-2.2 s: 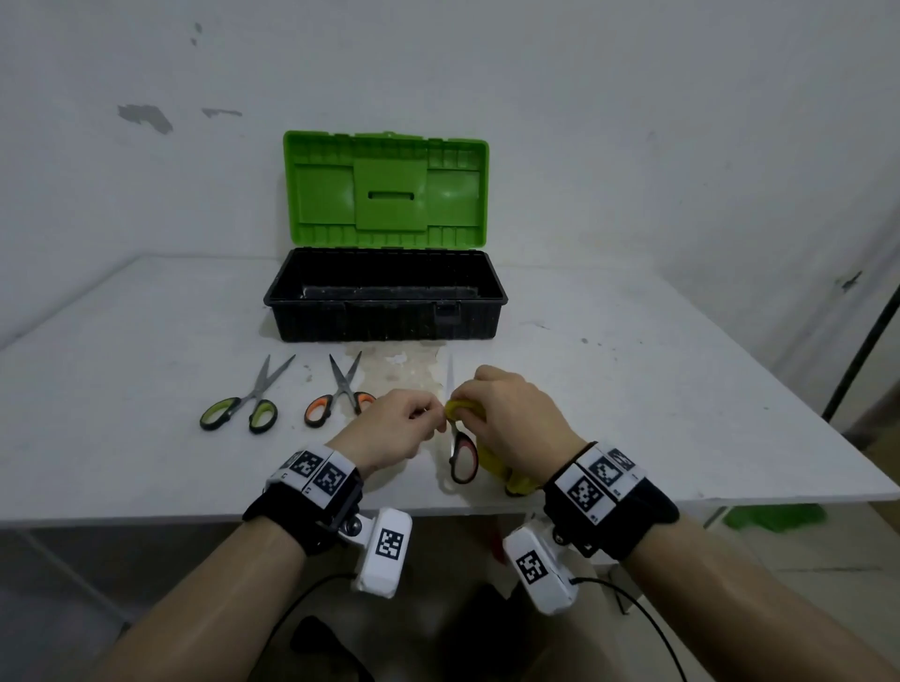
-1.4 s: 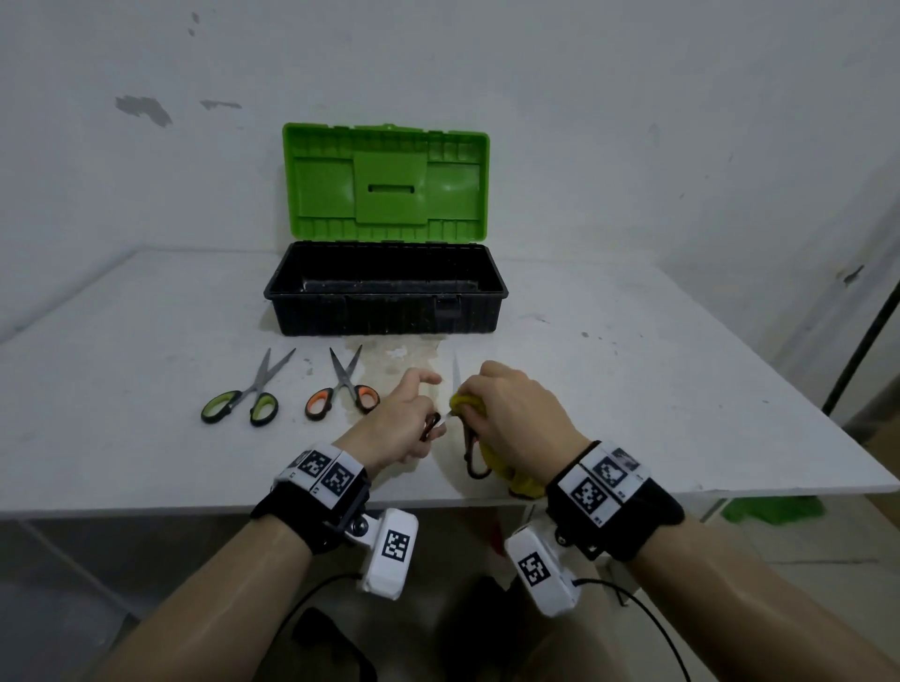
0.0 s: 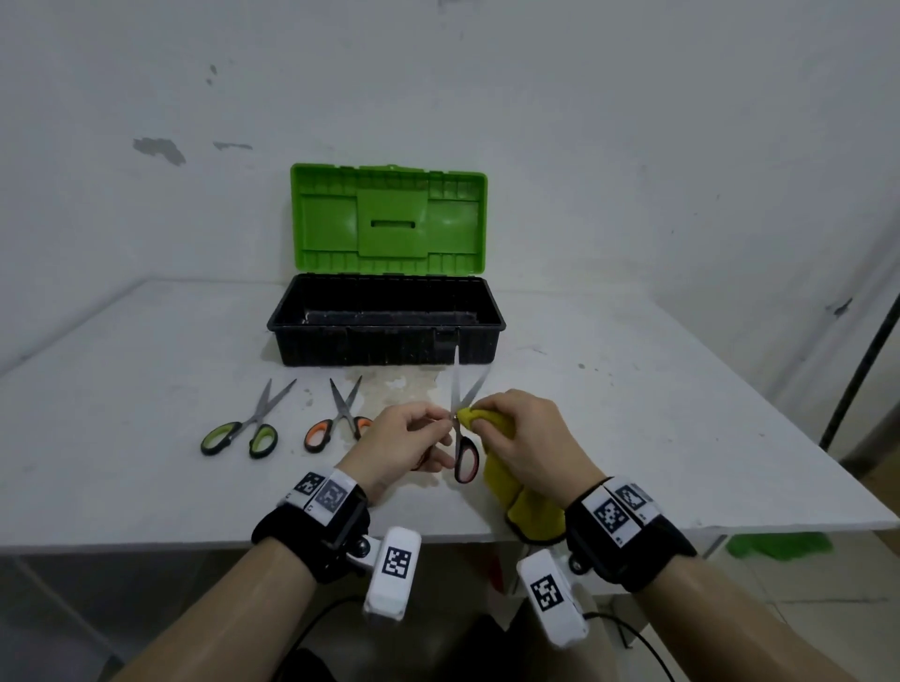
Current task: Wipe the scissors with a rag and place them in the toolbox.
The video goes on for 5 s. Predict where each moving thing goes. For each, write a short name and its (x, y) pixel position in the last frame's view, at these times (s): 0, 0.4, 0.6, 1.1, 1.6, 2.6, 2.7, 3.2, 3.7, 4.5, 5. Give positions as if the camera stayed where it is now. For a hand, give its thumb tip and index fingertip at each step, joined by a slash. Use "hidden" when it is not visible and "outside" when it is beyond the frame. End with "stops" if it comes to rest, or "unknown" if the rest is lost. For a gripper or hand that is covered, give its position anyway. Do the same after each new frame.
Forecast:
red-and-black-handled scissors: (457, 419) (453, 423) (454, 419) (456, 420) (437, 451) (454, 458) (454, 458) (455, 454) (451, 457) (459, 466) (457, 455)
yellow rag: (509, 481) (501, 483) (500, 485) (508, 477) (525, 477) (500, 494) (500, 496) (508, 483) (509, 481) (518, 489) (534, 463)
left hand: (446, 422)/(457, 425) (452, 429)/(465, 422) (453, 419)/(461, 413) (456, 416)/(461, 414) (438, 454)/(438, 450) (449, 452)/(446, 458) (446, 454)/(444, 461) (451, 445)/(447, 456) (450, 469)/(454, 453) (449, 475)/(444, 465) (447, 458)/(443, 462)
right hand: (472, 419)/(467, 412) (462, 421)/(456, 412) (460, 418)/(455, 402) (472, 409)/(470, 400) (505, 427)/(511, 406) (464, 443)/(451, 428) (458, 448)/(446, 434) (477, 438)/(471, 430) (475, 435)/(469, 421) (480, 426)/(478, 422) (501, 390)/(511, 389)

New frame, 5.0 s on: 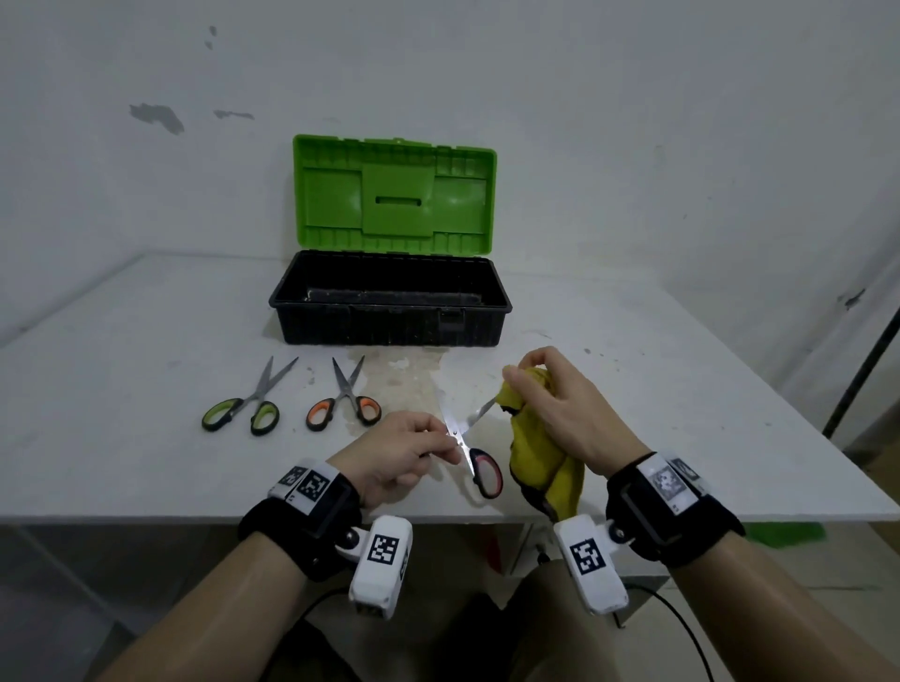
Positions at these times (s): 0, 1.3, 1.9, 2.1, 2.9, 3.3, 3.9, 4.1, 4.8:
red-and-black-handled scissors: (461, 437) (445, 436) (447, 444) (454, 449) (456, 428) (455, 422) (456, 445) (448, 458) (446, 387)
yellow rag: (540, 447) (493, 468) (496, 492) (507, 449) (491, 501) (489, 493) (498, 504) (489, 498) (539, 468)
left hand: (450, 440)/(447, 443) (449, 426)/(449, 444) (455, 430)/(447, 451) (450, 437)/(445, 455) (454, 411)/(456, 431) (451, 410)/(455, 429) (431, 418)/(444, 398) (434, 414)/(444, 393) (419, 375)/(440, 371)
right hand: (508, 372)/(518, 371) (457, 415)/(452, 417) (455, 423)/(451, 429) (484, 373)/(483, 382) (462, 444)/(458, 443) (465, 445)/(464, 449) (458, 438)/(452, 437) (451, 438)/(447, 435) (499, 403)/(497, 397)

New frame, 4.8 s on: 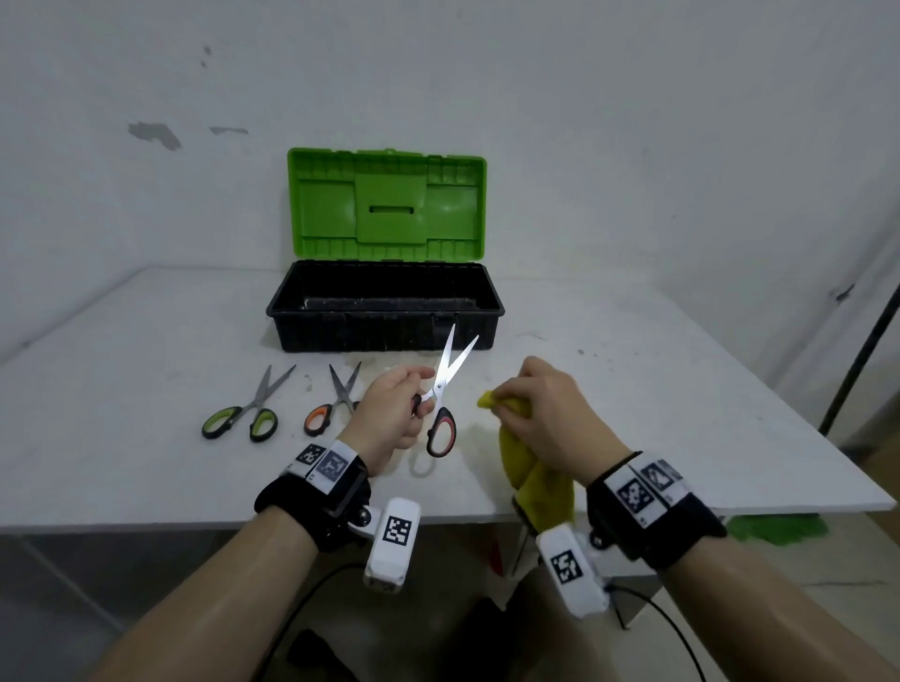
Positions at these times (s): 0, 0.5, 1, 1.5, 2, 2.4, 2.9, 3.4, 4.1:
red-and-black-handled scissors: (440, 389) (471, 367) (482, 343) (454, 337) (418, 284) (420, 267) hidden hidden hidden
yellow rag: (530, 465) (555, 404) (577, 390) (577, 390) (577, 390) hidden hidden hidden (550, 398)
left hand: (413, 378)/(434, 374) (448, 359)/(470, 360) (451, 344)/(474, 346) (438, 363)/(444, 354) (410, 306)/(410, 299) (344, 253)/(336, 254) (278, 299)/(285, 290) (286, 295)/(283, 287) (335, 399)/(312, 412)
right hand: (491, 403)/(489, 398) (547, 358)/(551, 351) (495, 367)/(492, 379) (462, 358)/(458, 362) (413, 307)/(440, 304) (411, 276)/(442, 288) (403, 325)/(441, 323) (414, 303)/(433, 307) (535, 391)/(544, 381)

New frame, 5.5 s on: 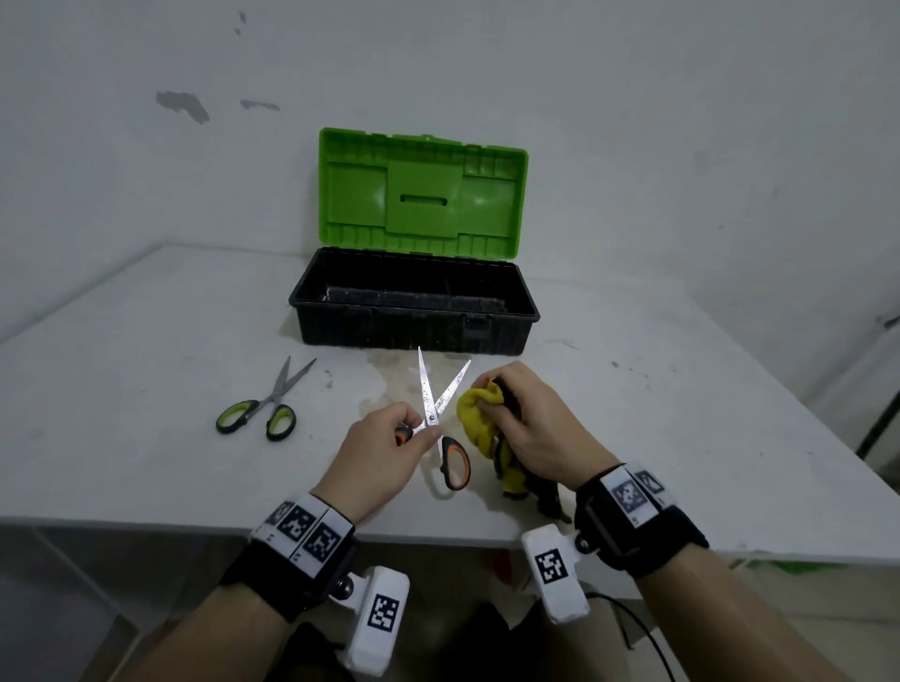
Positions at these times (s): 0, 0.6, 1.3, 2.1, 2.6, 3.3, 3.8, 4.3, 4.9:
orange-and-black-handled scissors: (432, 420) (453, 431) (460, 434) (456, 432) (457, 438) (445, 438) (446, 460) (452, 452) (459, 456)
yellow rag: (496, 439) (478, 441) (498, 430) (523, 426) (531, 420) (551, 430) (467, 460) (471, 458) (476, 458)
left hand: (438, 423)/(424, 438) (455, 432)/(446, 451) (464, 435)/(455, 453) (460, 435)/(450, 455) (459, 440)/(451, 455) (442, 433)/(434, 448) (446, 455)/(442, 464) (450, 448)/(447, 462) (456, 452)/(449, 465)
right hand: (483, 397)/(475, 390) (466, 426)/(456, 410) (491, 407)/(484, 393) (522, 386)/(518, 378) (531, 377)/(528, 373) (537, 376)/(539, 374) (457, 443)/(448, 429) (461, 430)/(453, 419) (464, 423)/(456, 414)

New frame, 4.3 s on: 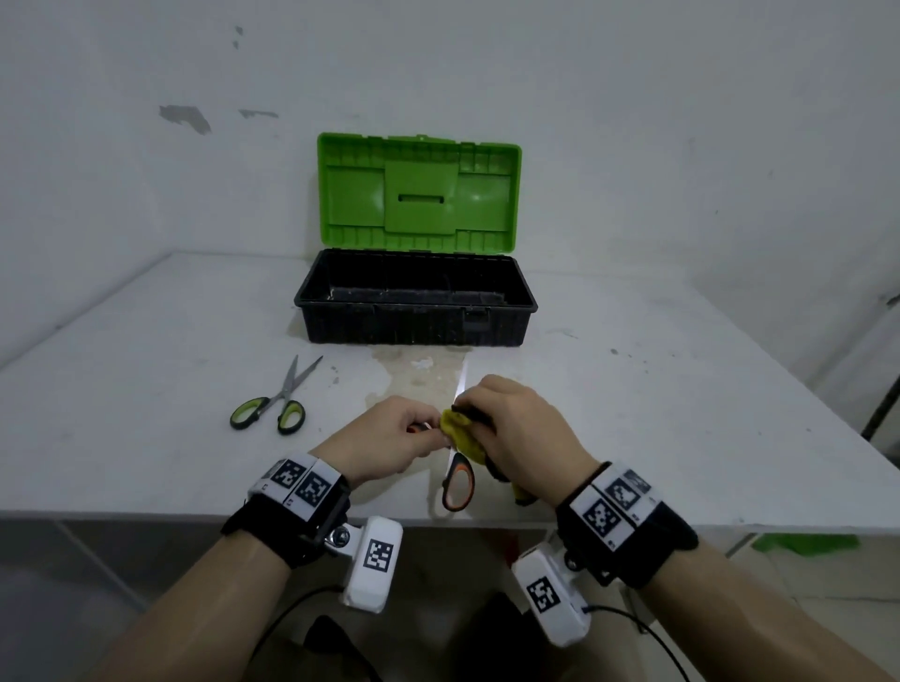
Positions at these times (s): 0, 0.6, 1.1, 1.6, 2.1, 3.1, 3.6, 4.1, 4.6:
orange-and-black-handled scissors: (454, 437) (461, 440) (460, 439) (459, 436) (459, 426) (468, 407) (470, 406) (472, 392) (466, 392)
yellow rag: (471, 440) (475, 439) (475, 442) (485, 430) (476, 450) (474, 432) (476, 429) (502, 416) (492, 440)
left hand: (452, 434)/(450, 447) (458, 438)/(452, 450) (458, 435)/(458, 449) (459, 432)/(455, 451) (451, 421)/(455, 441) (448, 403)/(445, 424) (447, 401)/(440, 423) (445, 399)/(449, 414) (460, 396)/(474, 402)
right hand: (462, 416)/(454, 406) (465, 409)/(457, 401) (468, 406)/(459, 400) (479, 389)/(471, 392) (461, 431)/(454, 421) (466, 409)/(468, 408) (468, 400)/(475, 405) (504, 388)/(501, 385) (483, 399)/(480, 398)

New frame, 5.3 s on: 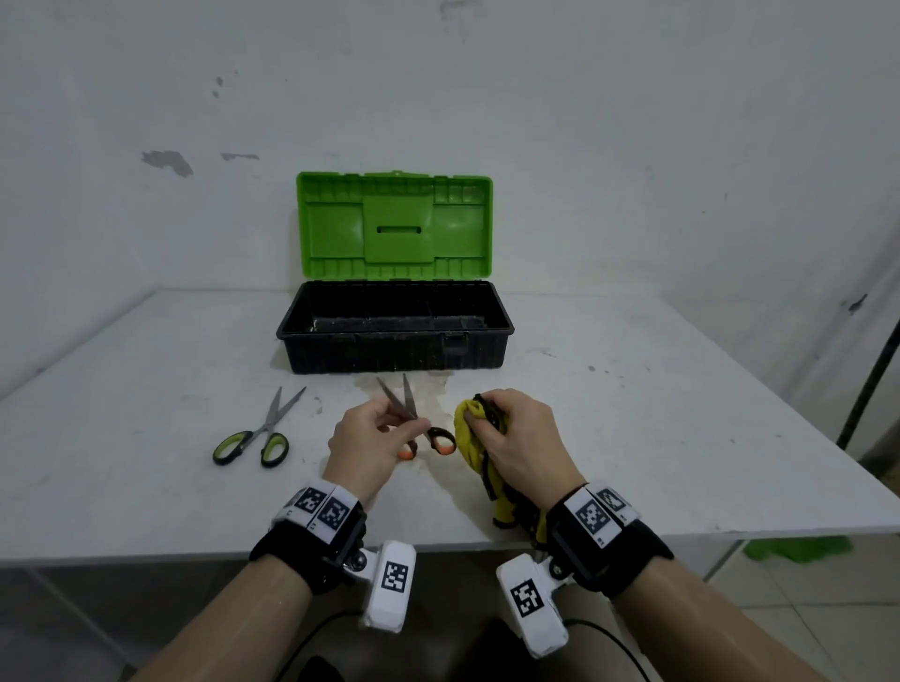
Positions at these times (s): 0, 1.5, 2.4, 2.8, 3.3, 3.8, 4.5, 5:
orange-and-black-handled scissors: (413, 420) (440, 425) (451, 434) (452, 433) (447, 442) (449, 443) (447, 477) (452, 470)
yellow rag: (488, 457) (475, 434) (504, 437) (484, 450) (491, 459) (502, 457) (488, 474) (491, 472)
left hand: (428, 418)/(416, 418) (443, 425)/(447, 437) (446, 431)/(445, 445) (448, 429)/(453, 436) (444, 438)/(444, 453) (441, 439)/(442, 451) (445, 463)/(444, 468) (452, 454)/(452, 458)
right hand: (472, 407)/(472, 413) (451, 434)/(456, 406) (489, 396)/(485, 394) (466, 409)/(467, 413) (467, 421)/(466, 420) (480, 411)/(479, 412) (454, 441)/(449, 434) (459, 434)/(456, 433)

